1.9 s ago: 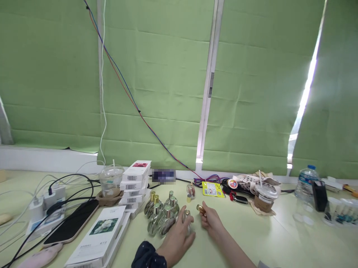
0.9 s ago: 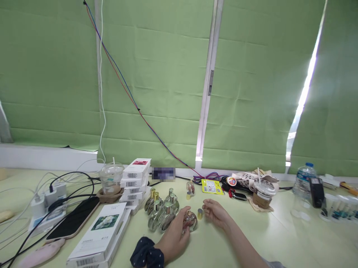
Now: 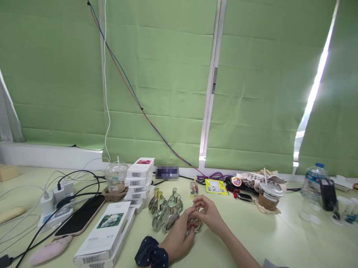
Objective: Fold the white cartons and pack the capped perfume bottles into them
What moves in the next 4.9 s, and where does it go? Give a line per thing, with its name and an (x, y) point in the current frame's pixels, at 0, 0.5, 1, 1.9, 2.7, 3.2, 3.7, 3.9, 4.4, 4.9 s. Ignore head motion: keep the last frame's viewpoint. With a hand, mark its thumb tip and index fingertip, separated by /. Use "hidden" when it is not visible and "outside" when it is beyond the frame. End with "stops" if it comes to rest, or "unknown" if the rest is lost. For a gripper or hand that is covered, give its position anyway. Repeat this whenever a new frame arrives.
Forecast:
pink glass perfume bottle: (194, 223) (194, 223) (195, 222) (194, 222) (194, 222) (194, 223) (194, 223) (191, 217) (184, 210) (182, 205)
gold bottle cap: (204, 214) (204, 214) (204, 214) (204, 206) (196, 202) (196, 211) (195, 214) (192, 207) (187, 200) (184, 196)
left hand: (191, 228)/(198, 210) (192, 228)/(198, 210) (191, 228)/(196, 212) (190, 229)/(196, 211) (191, 228)/(189, 198) (191, 229)/(197, 208) (190, 230)/(197, 208) (187, 228)/(198, 213) (191, 239)/(203, 221) (191, 237)/(198, 222)
right hand: (192, 215)/(194, 204) (192, 215)/(194, 206) (203, 210)/(203, 202) (201, 204)/(204, 200) (192, 204)/(196, 209) (194, 214)/(196, 215) (193, 226)/(196, 217) (195, 221)/(195, 214) (199, 216)/(193, 205) (192, 203)/(191, 186)

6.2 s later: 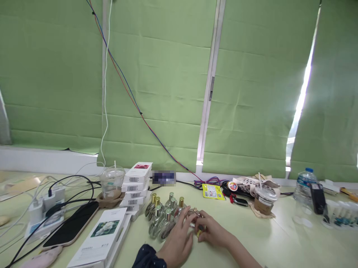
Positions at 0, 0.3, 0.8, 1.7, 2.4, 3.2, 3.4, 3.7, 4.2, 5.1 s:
pink glass perfume bottle: (193, 217) (193, 225) (194, 227) (196, 228) stops
gold bottle cap: (199, 232) (199, 239) (208, 216) (211, 214) (208, 221) (207, 224) (207, 224) hidden hidden hidden
right hand: (199, 243)/(195, 235) (195, 257)/(195, 247) (203, 210)/(207, 216) (208, 204)/(209, 214) (202, 224)/(206, 222) (208, 207)/(211, 210) (202, 211)/(205, 213) (197, 217)/(196, 214) (196, 220)/(195, 213) (195, 224)/(194, 212)

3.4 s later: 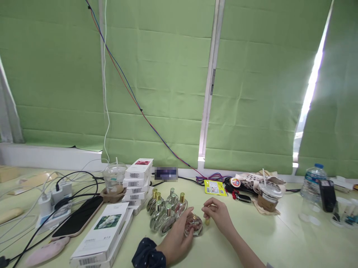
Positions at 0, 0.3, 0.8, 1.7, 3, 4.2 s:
gold bottle cap: (207, 220) hidden hidden hidden (209, 211) (197, 211)
left hand: (190, 229)/(193, 209) (191, 230)/(196, 208) (190, 231)/(197, 212) (191, 231)/(199, 215) (190, 231)/(195, 212) (190, 230)/(197, 208)
right hand: (201, 207)/(205, 208) (196, 212)/(196, 209) (196, 216)/(195, 208) (195, 219)/(194, 207) (207, 217)/(207, 209) (196, 217)/(192, 214)

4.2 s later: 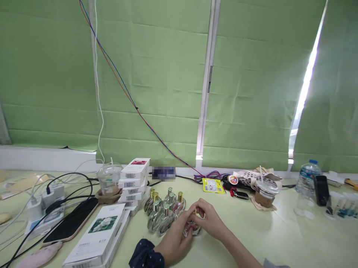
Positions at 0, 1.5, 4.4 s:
pink glass perfume bottle: (179, 205) (179, 205) (199, 202)
gold bottle cap: (180, 196) (180, 196) (201, 193)
pink glass perfume bottle: (193, 226) (193, 225) (200, 214)
gold bottle cap: (195, 211) (194, 214) (202, 202)
bunch of clear capped perfume bottles: (160, 210) (160, 210) (188, 200)
right hand: (194, 216)/(190, 214) (192, 229)/(192, 212) (205, 227)/(201, 187)

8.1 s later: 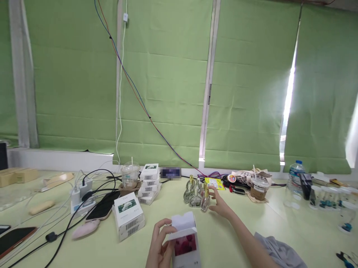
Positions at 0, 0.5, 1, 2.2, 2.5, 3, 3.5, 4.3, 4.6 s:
pink glass perfume bottle: (205, 203) (206, 203) (208, 203) (190, 242) (189, 246) hidden hidden hidden hidden
gold bottle cap: (206, 193) (208, 194) (209, 195) (192, 229) (191, 234) (190, 245) (190, 248) hidden hidden
white carton with red flower picture: (185, 243) (187, 250) (190, 253) (191, 261) (191, 260) (190, 257) (190, 259) (190, 258) (190, 256)
left hand: (173, 235)/(177, 235) (175, 237)/(180, 238) (179, 244)/(185, 247) (198, 265)/(179, 227) (197, 264)/(177, 227) (197, 265)/(176, 227) (194, 264)/(175, 238) (192, 259)/(186, 241) (193, 259)/(187, 239)

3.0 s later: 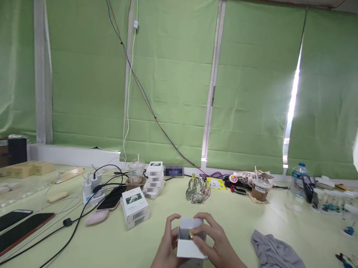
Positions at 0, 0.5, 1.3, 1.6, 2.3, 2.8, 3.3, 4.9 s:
left hand: (198, 252)/(178, 218) (195, 251)/(178, 228) (193, 247)/(188, 231) (194, 246)/(188, 230) (195, 244)/(187, 223) (195, 244)/(191, 225) (193, 245)/(184, 221) (192, 246)/(187, 225)
right hand: (197, 238)/(192, 237) (200, 240)/(194, 237) (202, 229)/(199, 227) (199, 220)/(197, 230) (198, 221)/(199, 222) (198, 220)/(200, 220) (198, 220)/(199, 226) (197, 223)/(198, 227)

